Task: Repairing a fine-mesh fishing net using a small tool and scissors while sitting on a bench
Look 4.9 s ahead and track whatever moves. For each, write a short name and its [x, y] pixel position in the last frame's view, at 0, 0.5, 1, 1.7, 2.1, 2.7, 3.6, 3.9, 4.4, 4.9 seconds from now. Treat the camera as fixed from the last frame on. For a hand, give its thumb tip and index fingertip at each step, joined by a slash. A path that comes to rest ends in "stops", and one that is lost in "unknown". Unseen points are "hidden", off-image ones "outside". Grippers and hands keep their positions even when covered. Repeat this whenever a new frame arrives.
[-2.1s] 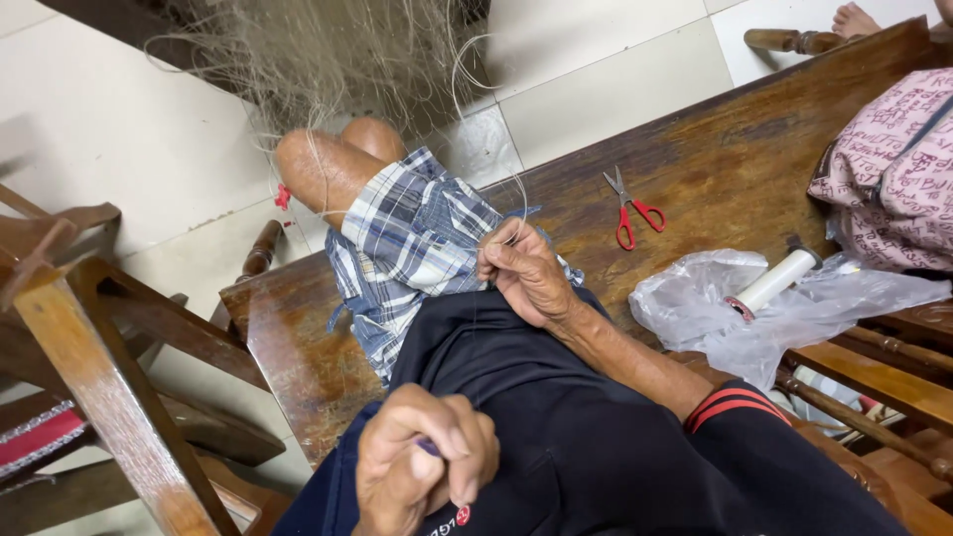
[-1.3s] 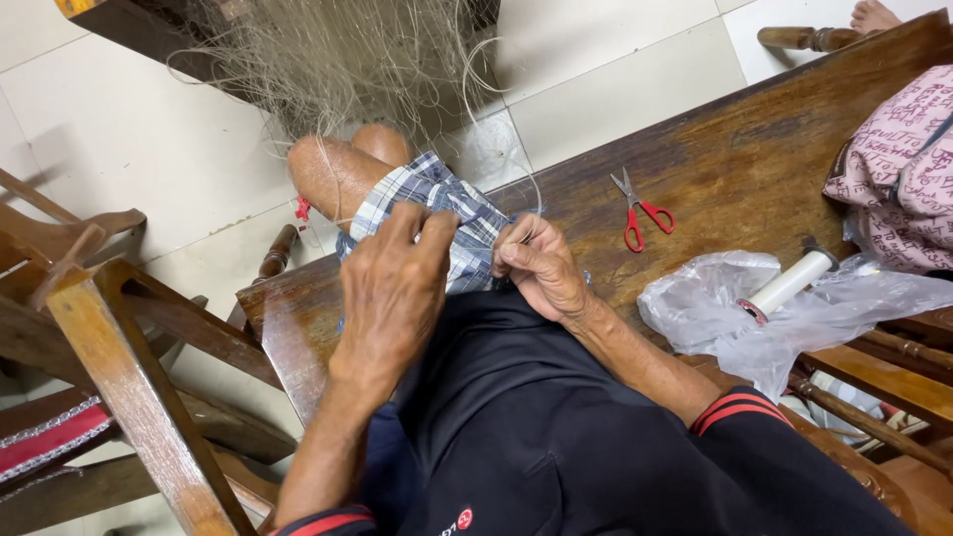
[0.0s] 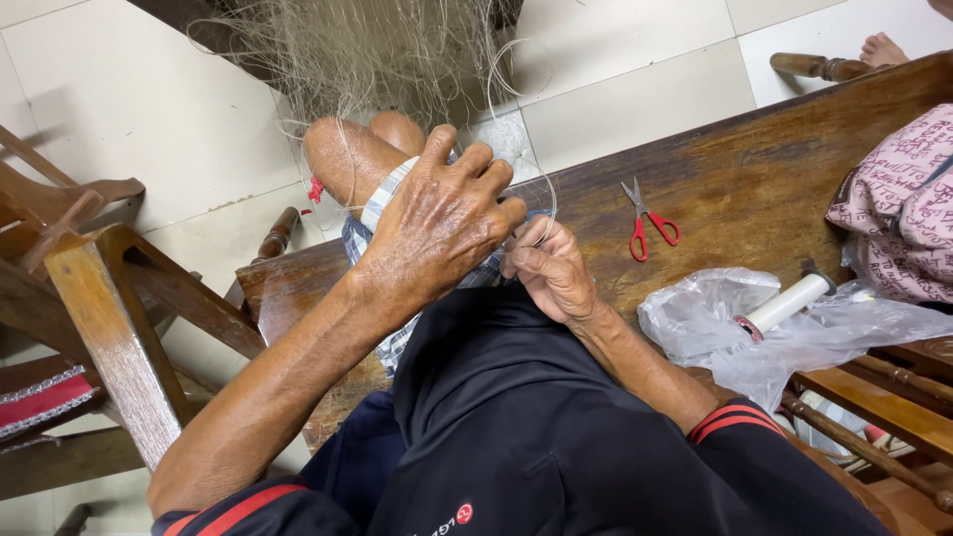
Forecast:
blue netting needle: [519, 240] [533, 250] [570, 262] [651, 362] [667, 348] [734, 280] [840, 329] [885, 349] [803, 413] [656, 385]
fine-mesh fishing net: [365, 63] [366, 62] [360, 67] [372, 89] [374, 91] [371, 101] [366, 105] [371, 106] stops
left hand: [502, 211]/[499, 217] [518, 230]/[528, 226] [548, 250]/[558, 241] [642, 342]/[655, 338] [658, 333]/[668, 325] [707, 242]/[732, 259] [901, 271]/[908, 333] [847, 299]/[893, 324] [757, 391]/[803, 381] [647, 389]/[674, 381]
right hand: [512, 252]/[523, 248] [513, 259]/[519, 253] [503, 258]/[505, 257] [499, 262]/[507, 255] [498, 255]/[506, 252] [514, 247]/[520, 244] [510, 248]/[518, 249] [509, 249]/[520, 254] [503, 251]/[515, 258] [506, 239]/[513, 236]

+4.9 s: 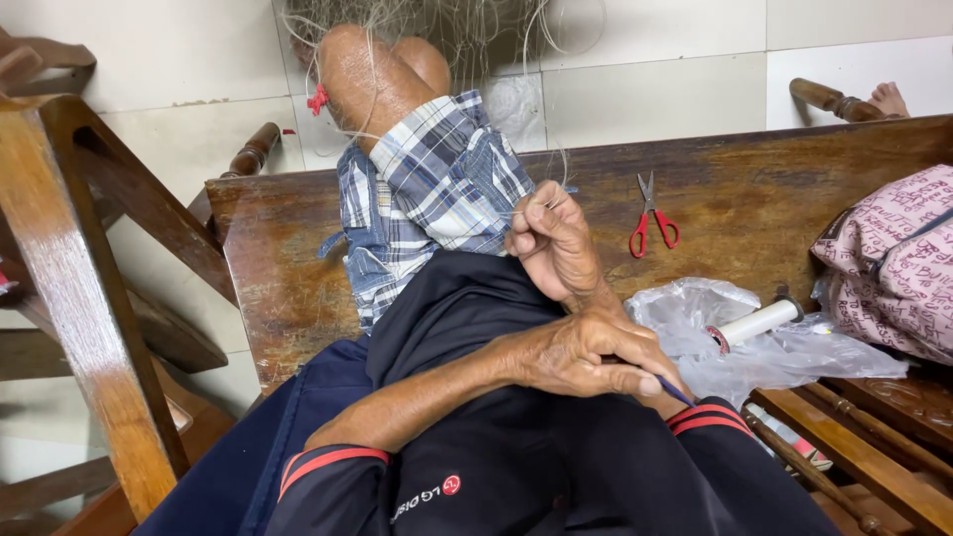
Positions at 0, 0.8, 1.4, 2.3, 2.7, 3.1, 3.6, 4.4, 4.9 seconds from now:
blue netting needle: [669, 387] [622, 342] [570, 274] [522, 176] [529, 174] [523, 177] [523, 189] [570, 217] [577, 231]
fine-mesh fishing net: [414, 30] [409, 33] [406, 40] [409, 35] [443, 5] outside outside outside outside
left hand: [659, 390]/[688, 387] [615, 344]/[626, 343] [567, 280]/[589, 269] [487, 168]/[504, 175] [493, 161]/[507, 175] [476, 169]/[505, 170] [501, 173]/[510, 182] [539, 212]/[564, 205] [565, 217]/[562, 224]
right hand: [530, 209]/[536, 207] [537, 200]/[544, 202] [544, 189]/[552, 194] [539, 191]/[548, 200] [540, 197]/[548, 197] [528, 192]/[533, 192] [527, 195]/[532, 196] [519, 202]/[525, 202] [521, 196]/[525, 202]

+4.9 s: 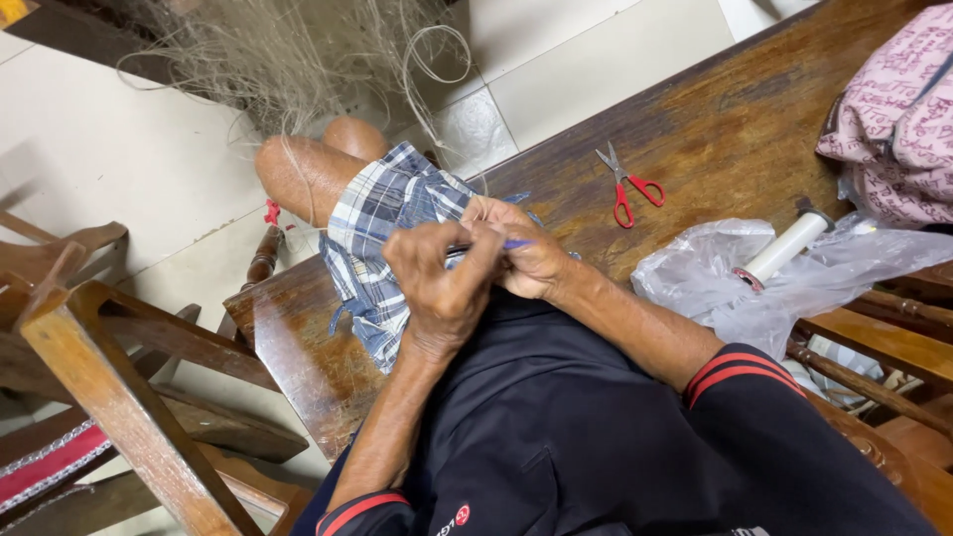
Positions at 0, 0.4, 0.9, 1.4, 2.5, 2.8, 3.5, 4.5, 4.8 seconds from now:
blue netting needle: [508, 244] [603, 347] [637, 400] [686, 460] [715, 480] [661, 406] [631, 333] [666, 336] [669, 355]
fine-mesh fishing net: [298, 65] [305, 78] [300, 76] [299, 79] [301, 94] [302, 94] [317, 94] stops
left hand: [491, 236]/[492, 242] [593, 328]/[591, 324] [629, 377]/[627, 371] [672, 425]/[679, 427] [676, 448]/[709, 438] [642, 409]/[664, 391] [626, 334]/[636, 332] [665, 332]/[648, 335] [657, 354]/[662, 356]
right hand: [466, 223]/[473, 226] [457, 233]/[464, 233] [455, 230]/[462, 232] [458, 231]/[472, 235] [450, 206]/[466, 213] [449, 194]/[462, 201] [449, 190]/[455, 190] [462, 177]/[467, 178] [467, 178]/[471, 180]

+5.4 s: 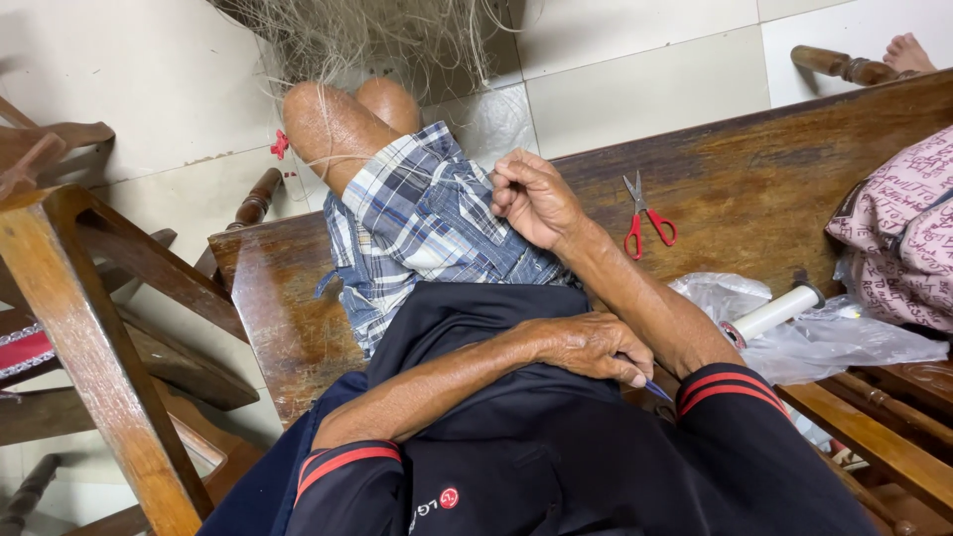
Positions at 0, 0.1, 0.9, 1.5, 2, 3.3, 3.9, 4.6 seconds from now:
blue netting needle: [652, 387] [654, 386] [466, 269] [518, 264] [530, 266] [532, 274] [550, 271] [598, 260]
fine-mesh fishing net: [365, 42] [366, 40] [368, 43] [375, 39] [370, 46] outside [351, 3] [347, 29]
left hand: [646, 384]/[644, 385] [648, 383]/[656, 386] [491, 273]/[479, 252] [525, 268]/[529, 266] [533, 271]/[535, 269] [531, 278]/[530, 289] [546, 279]/[546, 284] [591, 271]/[586, 266]
right hand: [498, 163]/[502, 167] [498, 166]/[502, 169] [499, 164]/[502, 170] [505, 176]/[509, 174] [529, 170]/[527, 167] [494, 149]/[500, 168] [510, 185]/[518, 169] [502, 160]/[505, 156]

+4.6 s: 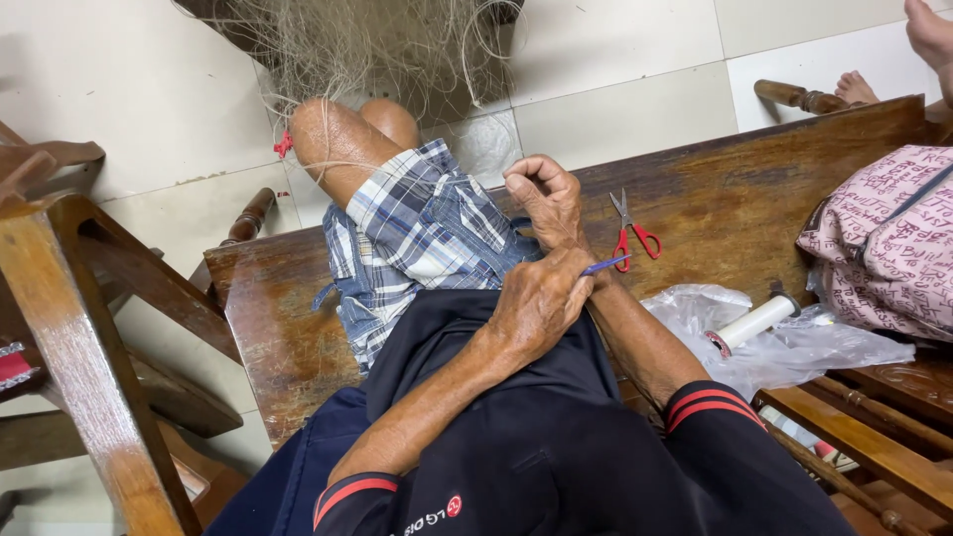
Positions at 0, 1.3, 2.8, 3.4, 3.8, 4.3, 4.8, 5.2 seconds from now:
blue netting needle: [599, 266] [586, 266] [574, 267] stops
fine-mesh fishing net: [365, 54] [378, 77] [383, 69] [375, 60] stops
left hand: [592, 277]/[587, 273] [577, 279]/[569, 274] [562, 276]/[554, 279] stops
right hand: [506, 175]/[508, 171] [536, 183]/[510, 195] [535, 160]/[530, 169] [535, 156]/[541, 162] [544, 157]/[546, 146] [553, 144]/[543, 140] [527, 171]/[532, 162] [541, 158]/[543, 166]

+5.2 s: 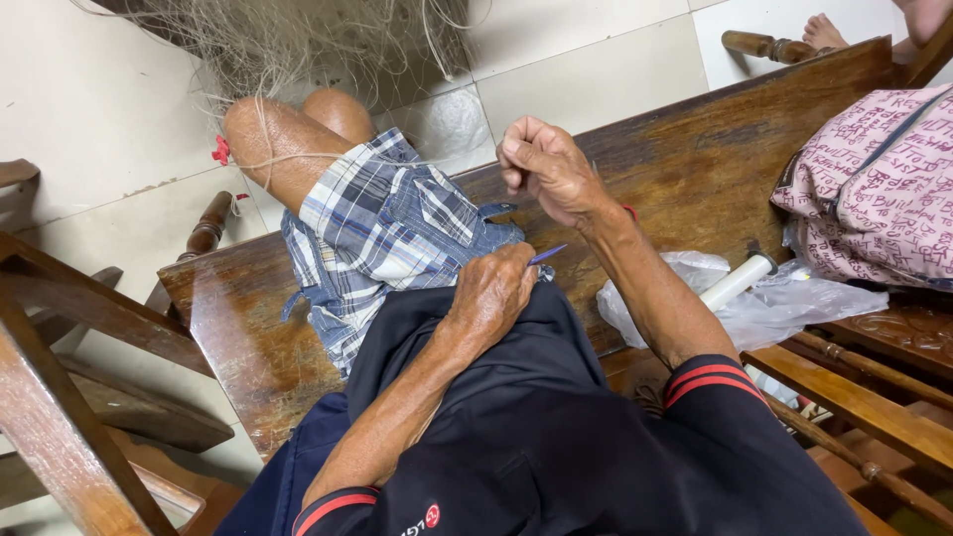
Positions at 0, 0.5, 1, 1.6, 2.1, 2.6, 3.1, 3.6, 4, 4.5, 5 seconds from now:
blue netting needle: [543, 256] [544, 255] [546, 263] [545, 263] [458, 246] [360, 209] [497, 167] [509, 167] [505, 169] [510, 184] [514, 199]
left hand: [531, 268]/[527, 269] [532, 269]/[528, 269] [536, 273]/[530, 275] [531, 276]/[531, 274] [460, 250]/[458, 238] [348, 193]/[351, 187] [470, 176]/[474, 183] [488, 168]/[482, 173] [481, 169]/[475, 176] [492, 173]/[484, 179] [486, 183]/[480, 197]
right hand: [503, 143]/[506, 150] [511, 135]/[509, 143] [508, 141]/[506, 149] [522, 136]/[520, 140] [522, 145]/[524, 148] [528, 141]/[534, 145] [522, 156]/[527, 160] [522, 162]/[527, 166] [522, 167]/[527, 171] stops

